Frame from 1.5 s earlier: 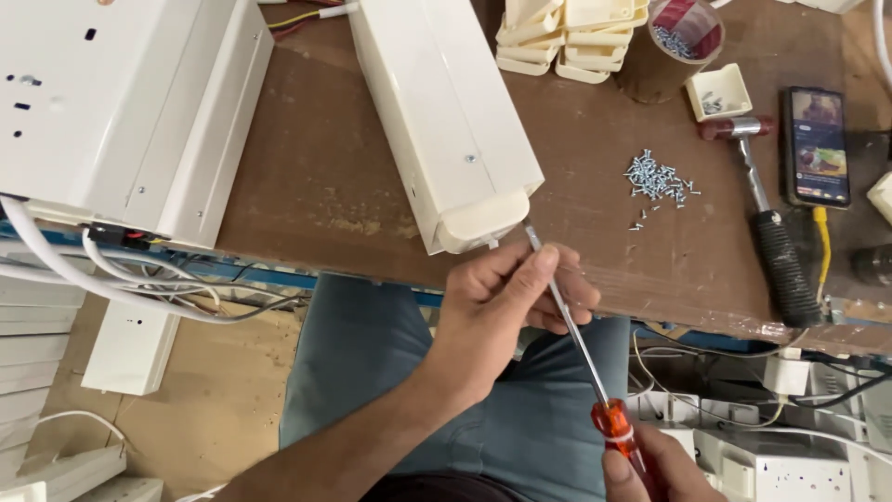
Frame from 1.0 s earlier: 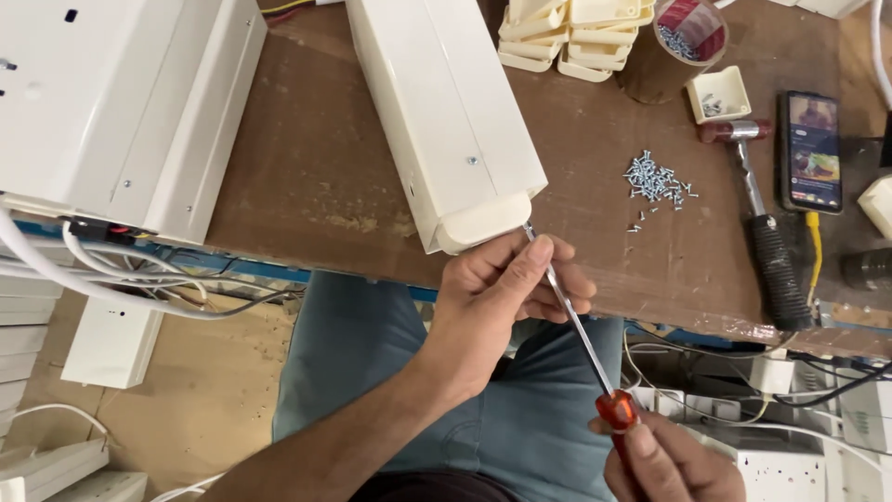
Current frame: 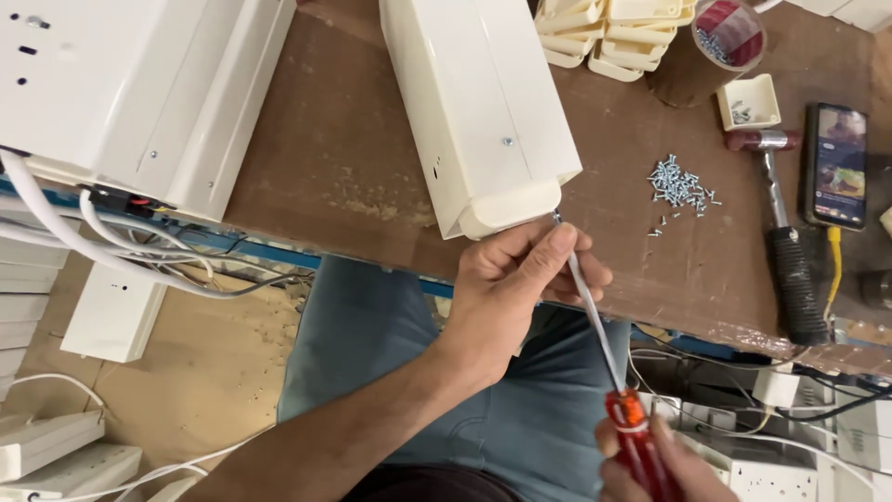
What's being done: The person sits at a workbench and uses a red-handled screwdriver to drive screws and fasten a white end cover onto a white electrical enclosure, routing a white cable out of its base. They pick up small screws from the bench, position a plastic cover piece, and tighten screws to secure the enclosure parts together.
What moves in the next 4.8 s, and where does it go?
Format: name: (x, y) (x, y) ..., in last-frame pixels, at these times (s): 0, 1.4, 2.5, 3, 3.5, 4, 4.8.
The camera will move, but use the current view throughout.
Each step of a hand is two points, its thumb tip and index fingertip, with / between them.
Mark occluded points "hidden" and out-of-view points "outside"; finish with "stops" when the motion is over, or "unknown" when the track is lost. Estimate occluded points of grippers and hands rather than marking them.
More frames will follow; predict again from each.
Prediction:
red-handled screwdriver: (615, 376) (613, 361) (607, 354) (606, 345) (604, 345) (575, 359) (519, 370)
left hand: (558, 236)/(585, 248) (551, 222)/(573, 231) (550, 216)/(577, 230) (555, 215)/(581, 229) (562, 214)/(581, 231) (532, 240)/(555, 256) (475, 253)/(505, 251)
right hand: (657, 425)/(600, 440) (617, 426)/(649, 386) (605, 411)/(643, 363) (604, 405)/(636, 363) (608, 414)/(613, 370) (591, 436)/(591, 391) (516, 427)/(545, 381)

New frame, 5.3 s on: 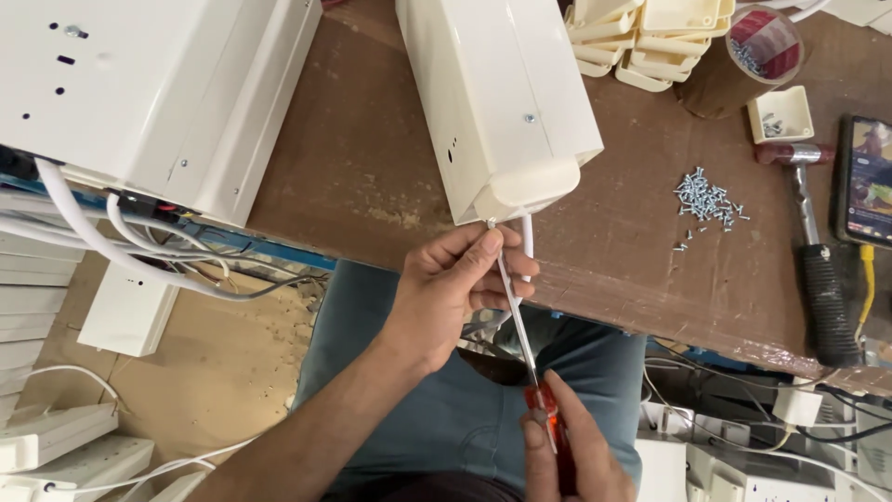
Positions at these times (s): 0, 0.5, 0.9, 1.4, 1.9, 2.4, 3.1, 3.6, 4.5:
red-handled screwdriver: (532, 371) (533, 365) (535, 368) (531, 365) (531, 353) (520, 360) (527, 364) (527, 364) (527, 353)
left hand: (487, 237)/(513, 240) (482, 235)/(518, 239) (487, 241)/(517, 247) (491, 242)/(512, 248) (480, 236)/(513, 239) (490, 234)/(504, 239) (491, 232)/(496, 240) (428, 161)/(421, 129) (497, 83)/(517, 74)
right hand: (533, 419)/(553, 378) (529, 414)/(550, 378) (529, 419)/(550, 372) (533, 425)/(532, 370) (522, 410)/(542, 349) (550, 406)/(514, 366) (569, 406)/(514, 379) (525, 408)/(548, 365) (540, 410)/(540, 371)

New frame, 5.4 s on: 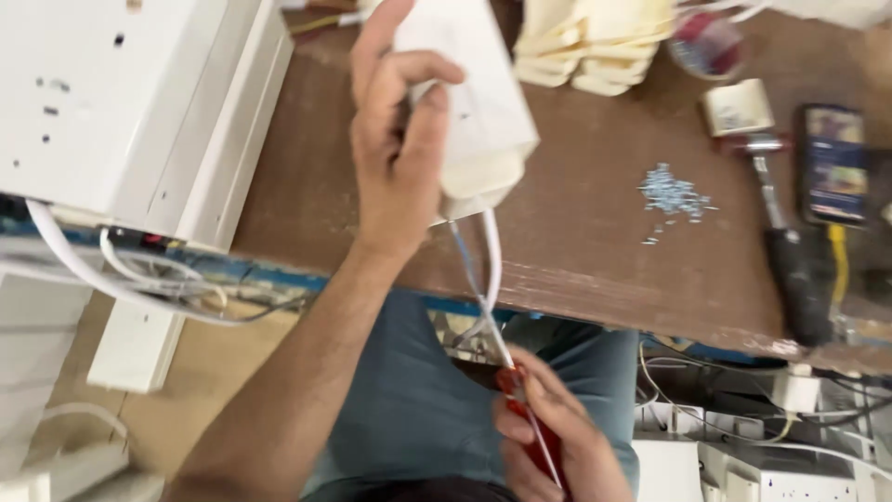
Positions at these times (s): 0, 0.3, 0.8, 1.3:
red-handled screwdriver: (507, 363) (531, 412) (768, 295) (781, 315)
left hand: (435, 98)/(453, 89) (435, 171)/(427, 132) (462, 332)/(463, 299) (553, 131)/(543, 82)
right hand: (538, 383)/(495, 355) (562, 453)/(527, 430) (745, 337)/(783, 318) (626, 334)/(666, 317)

